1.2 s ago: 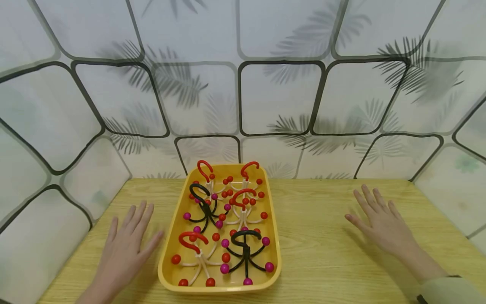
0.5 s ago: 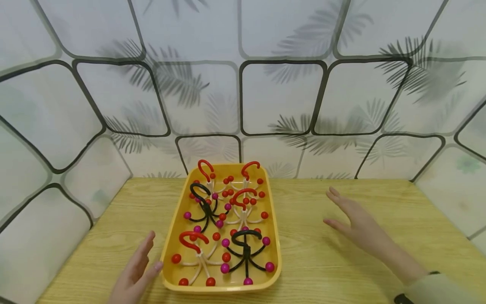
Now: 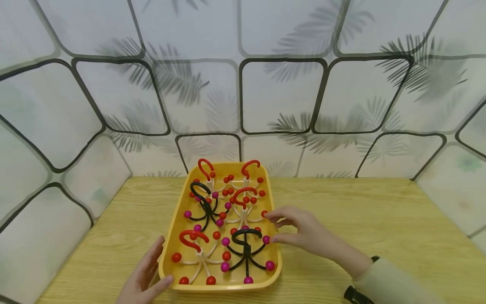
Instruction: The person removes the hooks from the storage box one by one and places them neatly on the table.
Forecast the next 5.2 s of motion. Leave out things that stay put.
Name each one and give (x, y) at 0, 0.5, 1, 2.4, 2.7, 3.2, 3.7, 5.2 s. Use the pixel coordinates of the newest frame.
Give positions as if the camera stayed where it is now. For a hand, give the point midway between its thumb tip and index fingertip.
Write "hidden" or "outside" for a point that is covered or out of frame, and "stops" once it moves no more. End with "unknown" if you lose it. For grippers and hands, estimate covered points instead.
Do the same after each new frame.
black hook with pink balls: (247, 253) (247, 253) (247, 251) (298, 177) (298, 177) (292, 180) (289, 180) (289, 177)
right hand: (267, 228) (248, 246) (246, 249) (299, 175) (299, 173) (292, 176) (290, 176) (250, 193)

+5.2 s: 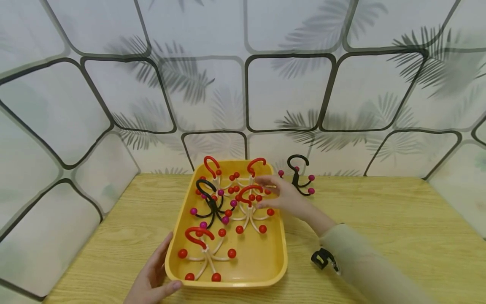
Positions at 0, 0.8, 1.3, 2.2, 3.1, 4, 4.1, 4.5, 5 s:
red and white hook: (250, 210) (249, 211) (249, 208) (289, 187) (339, 178) stops
right hand: (255, 191) (247, 208) (248, 205) (289, 184) (340, 175) (338, 177) (338, 176) (337, 177) (347, 166)

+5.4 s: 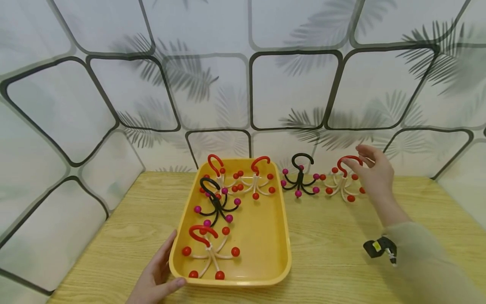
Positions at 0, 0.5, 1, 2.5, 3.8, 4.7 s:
red and white hook: (257, 177) (257, 177) (257, 177) (256, 181) (303, 189) (313, 208)
right hand: (349, 152) (296, 160) (262, 175) (255, 178) (304, 187) (313, 206)

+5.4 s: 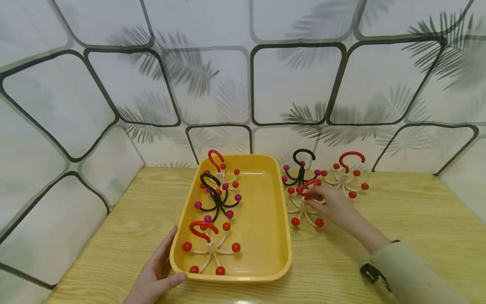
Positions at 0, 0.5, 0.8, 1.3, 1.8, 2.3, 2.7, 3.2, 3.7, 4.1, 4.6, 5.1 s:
red and white hook: (210, 246) (210, 246) (210, 246) (210, 246) (210, 246) (210, 246) (210, 246) (216, 247) (219, 244) (233, 236) (284, 227) (345, 207)
right hand: (304, 200) (303, 198) (303, 198) (306, 206) (262, 220) (220, 231) (212, 248) (215, 247) (218, 242) (235, 234) (286, 223) (346, 206)

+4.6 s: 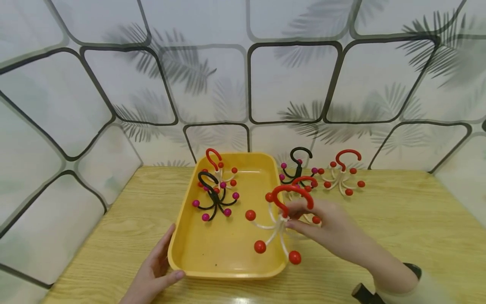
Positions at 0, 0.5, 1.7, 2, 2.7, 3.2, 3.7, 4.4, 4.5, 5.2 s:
red and white hook: (282, 224) (341, 203) (354, 201) stops
right hand: (284, 220) (343, 203) (354, 199) (355, 199) (355, 200) (356, 200) (368, 179) (287, 175) (273, 177) (227, 161)

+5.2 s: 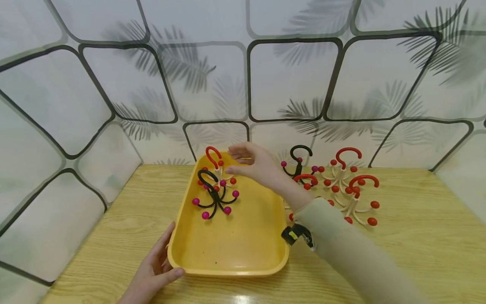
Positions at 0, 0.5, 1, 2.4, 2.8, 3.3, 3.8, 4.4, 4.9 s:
black hook with pink balls: (214, 194) (214, 194) (213, 194) (235, 197) (283, 206) (321, 222) (318, 235) (308, 234) (307, 234)
right hand: (227, 159) (214, 177) (213, 190) (234, 196) (283, 205) (319, 220) (316, 233) (306, 232) (306, 232)

